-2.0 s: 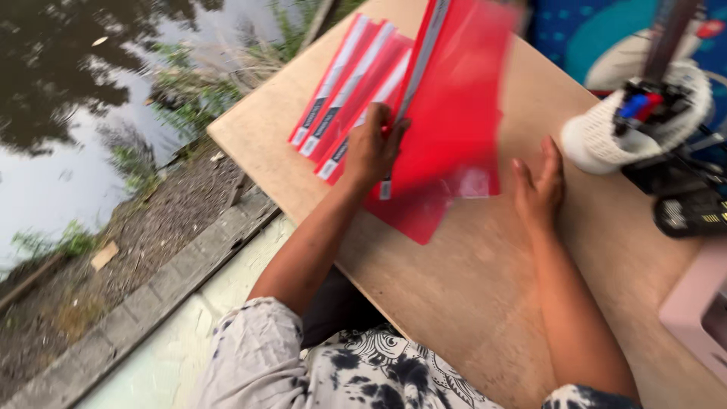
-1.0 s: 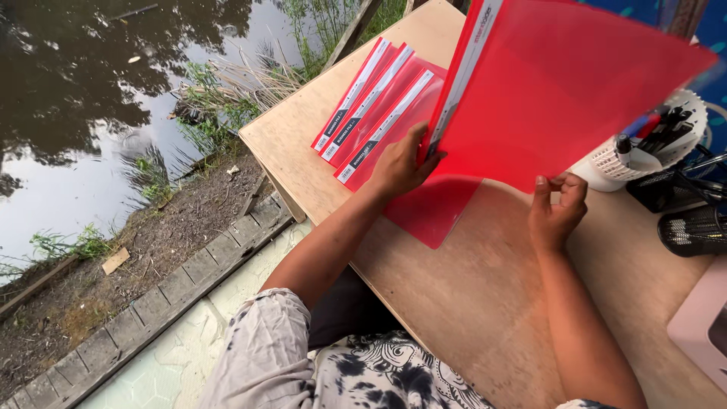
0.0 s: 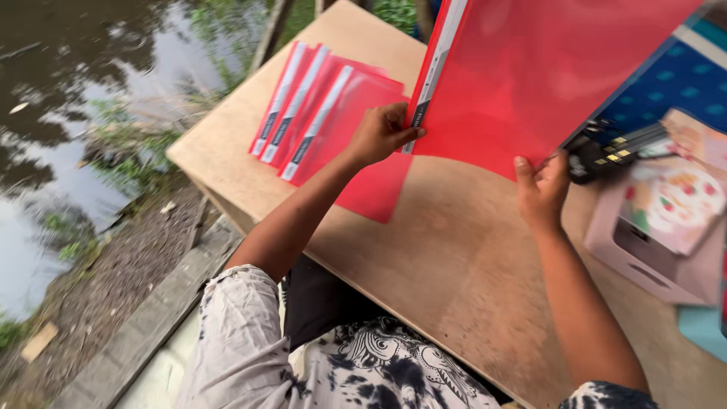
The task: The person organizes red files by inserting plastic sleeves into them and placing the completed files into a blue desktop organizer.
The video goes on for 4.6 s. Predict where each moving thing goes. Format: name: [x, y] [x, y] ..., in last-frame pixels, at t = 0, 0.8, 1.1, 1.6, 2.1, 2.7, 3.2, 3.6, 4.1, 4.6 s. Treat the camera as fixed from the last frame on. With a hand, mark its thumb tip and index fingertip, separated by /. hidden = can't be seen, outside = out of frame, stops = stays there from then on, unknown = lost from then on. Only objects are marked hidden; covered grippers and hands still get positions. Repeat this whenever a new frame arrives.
red file folder with clear cover: [534, 68] outside outside outside outside outside outside hidden hidden hidden
red file folder with clear cover: [350, 148] [350, 148] [350, 148] [350, 148] [350, 148] [350, 148] [350, 148] [350, 148] [411, 131] [422, 125]
left hand: [421, 131]/[409, 131] [671, 187]/[682, 173] outside outside outside outside [629, 157]/[618, 145] [423, 112]/[409, 86] [395, 95]/[389, 68] [450, 160]/[439, 95]
right hand: [519, 157]/[536, 143] outside outside outside outside outside [648, 179]/outside [468, 142]/[484, 118] [468, 112]/[480, 98] [467, 112]/[474, 99]

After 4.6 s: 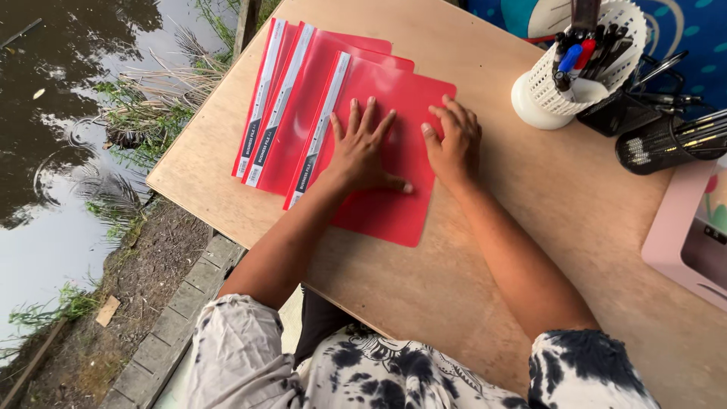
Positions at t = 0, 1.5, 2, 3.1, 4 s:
red file folder with clear cover: [373, 150] [423, 177] [424, 177] [426, 168] [427, 175]
left hand: [406, 195]/[390, 110] [315, 92]/[360, 65] [316, 93]/[359, 66] [315, 81]/[359, 59] [297, 89]/[363, 64]
right hand: [427, 128]/[435, 110] [386, 154]/[415, 102] [396, 153]/[411, 131] [406, 129]/[434, 92] [457, 120]/[467, 111]

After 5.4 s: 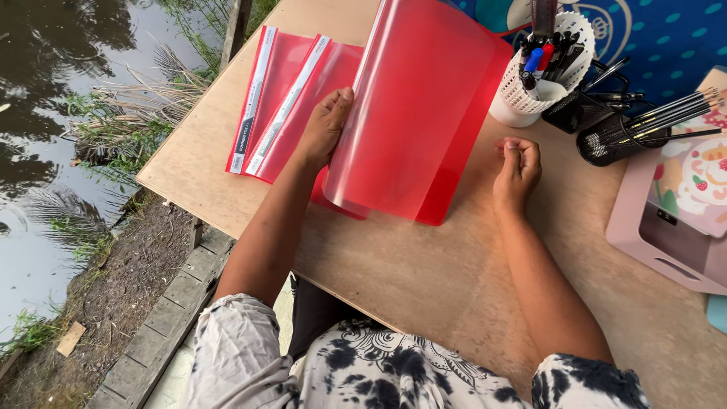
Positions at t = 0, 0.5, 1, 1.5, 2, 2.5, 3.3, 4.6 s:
red file folder with clear cover: [415, 114] [414, 116] [428, 109] [475, 96] [602, 126] outside outside outside
left hand: [349, 91]/[359, 101] [363, 103]/[364, 112] [364, 104]/[367, 98] [381, 101]/[384, 91] [457, 131]/[468, 110] [544, 138]/[547, 128] outside [724, 186]/[683, 175]
right hand: [511, 144]/[508, 143] [505, 144]/[502, 145] [478, 152]/[490, 140] [490, 146]/[495, 133] [592, 174]/[609, 153] [665, 213]/[683, 205] outside outside

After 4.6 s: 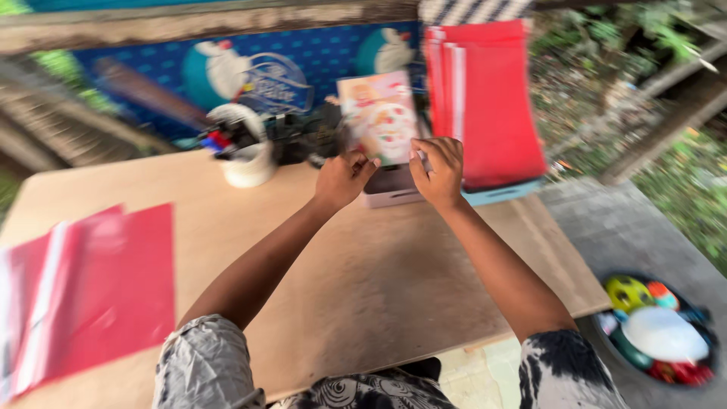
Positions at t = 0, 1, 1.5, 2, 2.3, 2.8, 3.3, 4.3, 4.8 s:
red file folder with clear cover: [104, 290] [136, 281] [138, 278] [145, 240] [153, 232] [179, 236] [181, 229] [181, 232] [175, 228]
left hand: [379, 162]/[365, 168] [154, 274]/[63, 274] [93, 271]/[62, 275] [42, 264]/[84, 247] [44, 267]/[89, 248] [55, 256]/[102, 239] [91, 253]/[130, 239] [122, 256]/[136, 239] [131, 256]/[136, 235]
right hand: [414, 152]/[415, 143] [163, 238]/[158, 227] [181, 202]/[177, 192] [161, 232]/[148, 217] [156, 244]/[146, 230] [148, 271]/[139, 266] [147, 267]/[140, 246] [148, 273]/[137, 229] [147, 278]/[137, 225]

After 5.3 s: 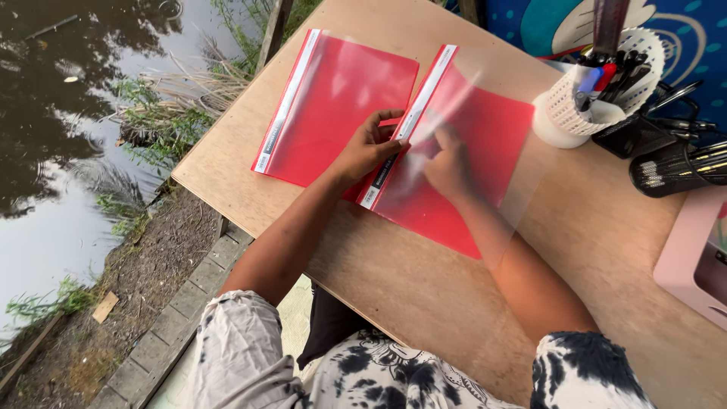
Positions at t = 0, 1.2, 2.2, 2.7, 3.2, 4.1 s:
red file folder with clear cover: [449, 153] outside outside outside outside outside
left hand: [404, 141]/[402, 113] [648, 195]/[718, 166] outside outside outside [416, 177]/[380, 127]
right hand: [412, 149]/[425, 120] outside outside outside outside [465, 170]/[475, 150]

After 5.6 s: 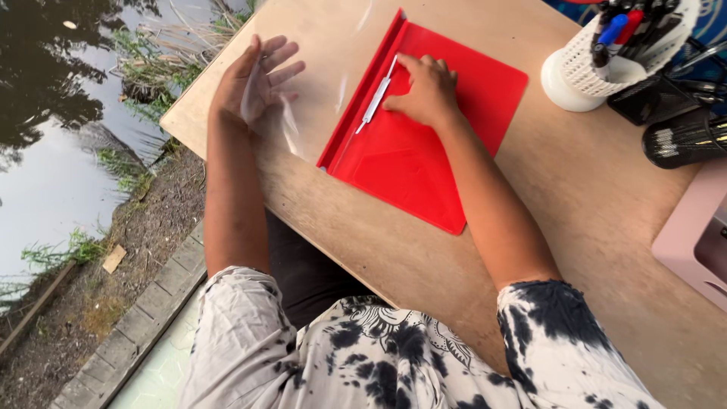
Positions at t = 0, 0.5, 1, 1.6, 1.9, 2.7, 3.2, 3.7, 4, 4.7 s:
red file folder with clear cover: [423, 127] [418, 126] [420, 125] [424, 118] [424, 139] [461, 116] [482, 84] outside outside outside
left hand: [254, 42]/[283, 42] [247, 47]/[280, 50] [233, 36]/[283, 38] [263, 33]/[326, 33] [378, 90]/[387, 82] [392, 110]/[382, 94] [393, 100]/[393, 81] outside outside outside
right hand: [390, 107]/[401, 58] [356, 137]/[382, 105] [381, 89]/[390, 70] [356, 128]/[383, 65] [459, 74]/[455, 66] [502, 156]/[519, 136] [537, 137]/[535, 131] outside outside outside

